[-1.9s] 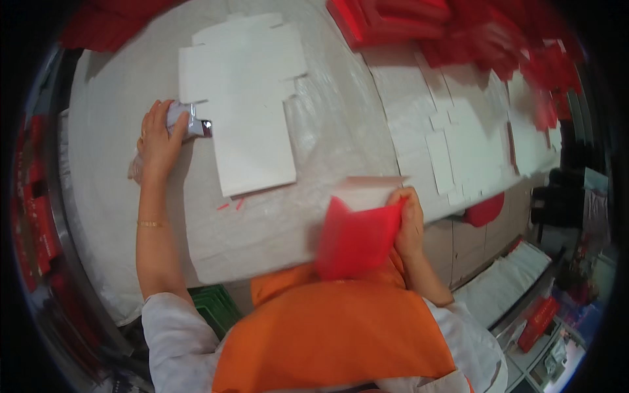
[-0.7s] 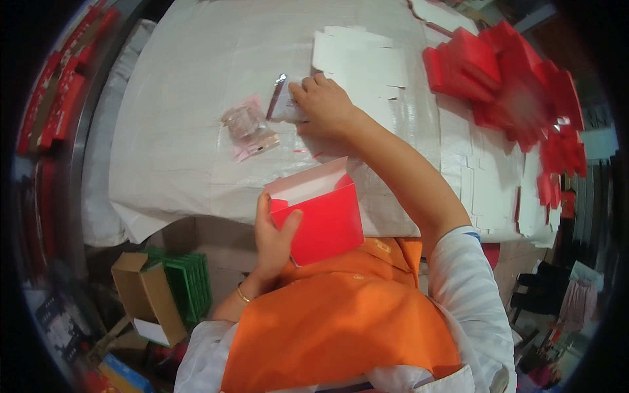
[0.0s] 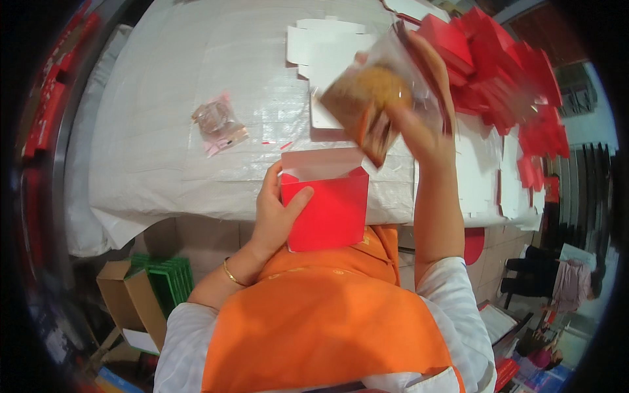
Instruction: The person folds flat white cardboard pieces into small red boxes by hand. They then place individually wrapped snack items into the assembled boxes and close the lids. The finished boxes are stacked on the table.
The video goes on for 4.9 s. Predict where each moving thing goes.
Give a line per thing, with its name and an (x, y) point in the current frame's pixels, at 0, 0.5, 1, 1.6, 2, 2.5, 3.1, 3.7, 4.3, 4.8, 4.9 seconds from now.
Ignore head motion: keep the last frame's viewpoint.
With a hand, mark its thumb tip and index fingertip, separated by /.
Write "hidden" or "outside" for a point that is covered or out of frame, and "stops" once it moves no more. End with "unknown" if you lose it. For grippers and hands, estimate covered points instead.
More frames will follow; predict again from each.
red cardboard box: (325, 204) (362, 232) (376, 242) (376, 230) (379, 237) (381, 242) (382, 242) (385, 242) (376, 236) (360, 209) (357, 193)
snack in silver and clear wrapper: (383, 95) (403, 186) (411, 204) (373, 210) (382, 226) (379, 231) hidden hidden hidden hidden hidden
left hand: (310, 190)/(295, 160) (342, 210)/(330, 162) (353, 225)/(344, 173) (343, 219)/(341, 175) (345, 215)/(335, 209) (344, 213)/(327, 205) (348, 217)/(354, 200) (348, 234)/(365, 216) (343, 224)/(348, 204) (333, 180)/(338, 168) (333, 160)/(334, 142)
right hand: (381, 109)/(394, 43) (397, 188)/(412, 158) (409, 204)/(422, 196) (416, 227)/(418, 212) (408, 226)/(401, 228) (413, 222)/(410, 205) (404, 228)/(402, 212) (403, 244)/(395, 230) (388, 235)/(395, 209) (366, 215)/(380, 187) (359, 217)/(366, 192)

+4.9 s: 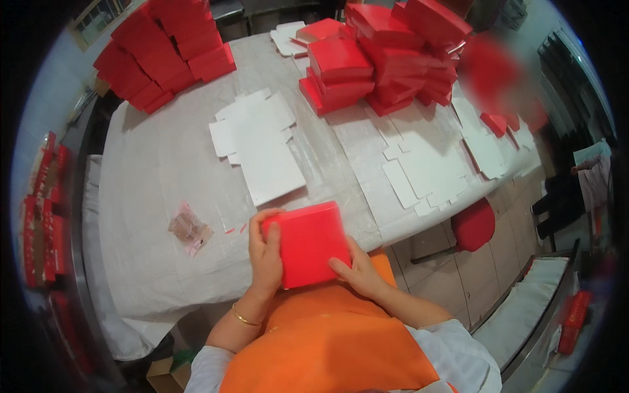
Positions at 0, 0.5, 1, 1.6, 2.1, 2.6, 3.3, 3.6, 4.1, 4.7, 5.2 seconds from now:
red cardboard box: (308, 245) (321, 75) (332, 42) (332, 42) hidden hidden hidden hidden hidden hidden hidden
white and red cardboard box blank: (260, 144) (260, 144) (260, 144) (293, 190) (307, 200) (306, 187) (309, 221) (307, 224) (304, 227) (295, 205) (305, 190)
left hand: (277, 225)/(274, 210) (302, 77)/(288, 75) (326, 171)/(316, 134) (289, 254)/(298, 239) (285, 237)/(284, 225) (290, 231)/(283, 218) (292, 238)/(285, 218) (291, 249)/(289, 237) (297, 265)/(300, 257) (243, 190)/(230, 177) (274, 223)/(270, 214)
right hand: (329, 261)/(331, 234) (363, 186)/(359, 165) (366, 239)/(361, 226) (338, 208)/(315, 194) (333, 222)/(326, 211) (329, 192)/(339, 164) (338, 226)/(333, 209) (339, 232)/(333, 215) (349, 250)/(342, 244) (369, 197)/(360, 198) (308, 248)/(298, 216)

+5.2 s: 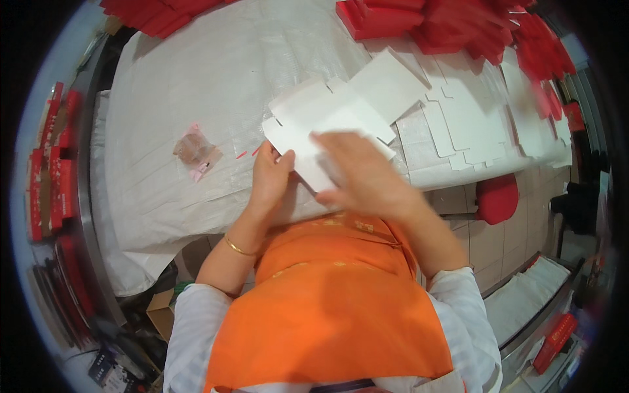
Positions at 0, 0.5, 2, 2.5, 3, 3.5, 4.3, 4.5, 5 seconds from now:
white and red cardboard box blank: (329, 120) (336, 121) (336, 117) (334, 119) (328, 116) (328, 150) (335, 128) (334, 129) (326, 130)
left hand: (291, 150)/(288, 140) (303, 178)/(306, 165) (313, 130)/(305, 119) (308, 140)/(301, 122) (317, 147)/(314, 121) (322, 146)/(325, 134) (299, 151)/(298, 129) (282, 153)/(277, 128) (263, 170)/(249, 149)
right hand: (327, 181)/(320, 142) (343, 184)/(339, 173) (343, 151)/(360, 118) (352, 150)/(364, 128) (350, 94)/(351, 81) (353, 128)/(336, 120) (358, 122)/(361, 119) (359, 123)/(362, 122) (360, 133)/(359, 127)

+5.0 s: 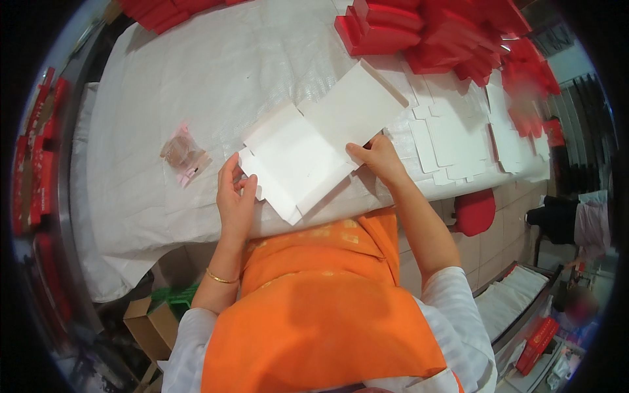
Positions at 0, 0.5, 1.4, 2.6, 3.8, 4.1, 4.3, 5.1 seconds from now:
white and red cardboard box blank: (316, 142) (318, 146) (310, 173) (318, 134) (344, 190) (335, 193) (331, 189) (329, 202)
left hand: (251, 178)/(239, 155) (249, 169)/(239, 145) (300, 121)/(303, 118) (253, 154)/(251, 135) (328, 209)/(336, 185) (317, 214)/(319, 196) (315, 213)/(318, 202) (315, 206)/(314, 192)
right hand: (349, 147)/(348, 140) (352, 144)/(349, 143) (350, 142)/(341, 132) (383, 167)/(381, 149) (380, 146)/(376, 131) (357, 214)/(357, 201) (358, 209)/(352, 198) (333, 161)/(322, 158)

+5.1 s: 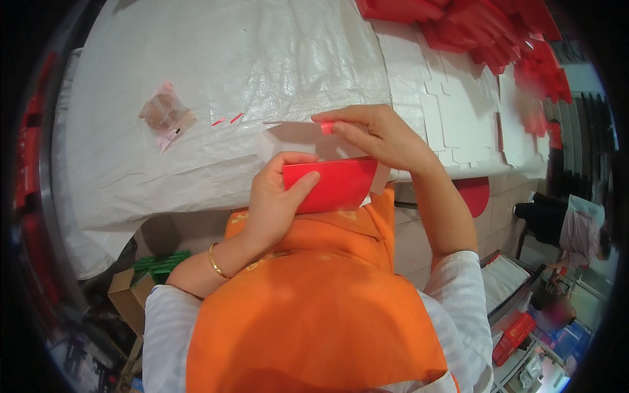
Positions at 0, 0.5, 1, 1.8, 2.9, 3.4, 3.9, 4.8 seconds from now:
white and red cardboard box blank: (329, 172) (325, 177) (326, 181) (324, 182) (319, 184) (321, 186) (317, 188) (314, 188)
left hand: (313, 175)/(312, 160) (313, 185)/(316, 168) (311, 185)/(316, 171) (297, 175)/(316, 172) (297, 175)/(313, 171) (298, 177)/(311, 175) (297, 182)/(304, 175) (301, 190)/(304, 178)
right hand: (338, 127)/(324, 122) (351, 168)/(348, 157) (355, 167)/(349, 162) (356, 167)/(349, 162) (357, 172)/(329, 165) (354, 176)/(330, 170) (348, 181)/(325, 175) (340, 176)/(320, 171)

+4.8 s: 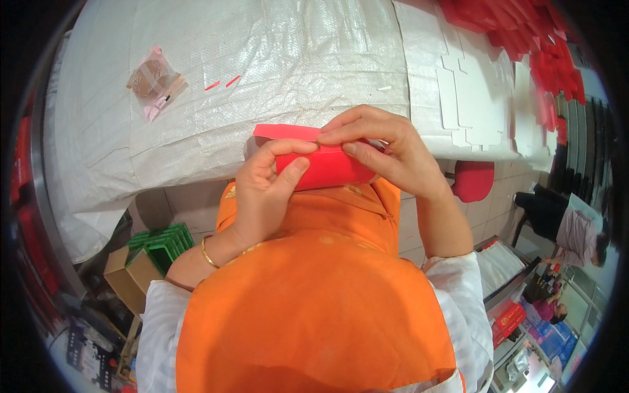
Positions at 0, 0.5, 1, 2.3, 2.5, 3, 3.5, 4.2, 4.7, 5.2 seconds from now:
white and red cardboard box blank: (319, 160) (315, 163) (312, 163) (307, 168) (306, 168) (306, 164) (308, 162) (308, 163) (309, 166) (315, 161)
left hand: (304, 163)/(308, 148) (295, 160)/(301, 150) (290, 158)/(291, 145) (285, 159)/(289, 149) (281, 162)/(286, 149) (283, 153)/(280, 140) (284, 148)/(273, 144) (284, 149)/(274, 145) (284, 154)/(275, 149) (291, 156)/(294, 132)
right hand: (350, 149)/(328, 142) (344, 150)/(326, 146) (342, 146)/(327, 143) (332, 156)/(327, 152) (333, 156)/(325, 153) (339, 159)/(326, 151) (339, 156)/(326, 147) (340, 158)/(326, 151) (338, 169)/(323, 153) (337, 160)/(318, 139)

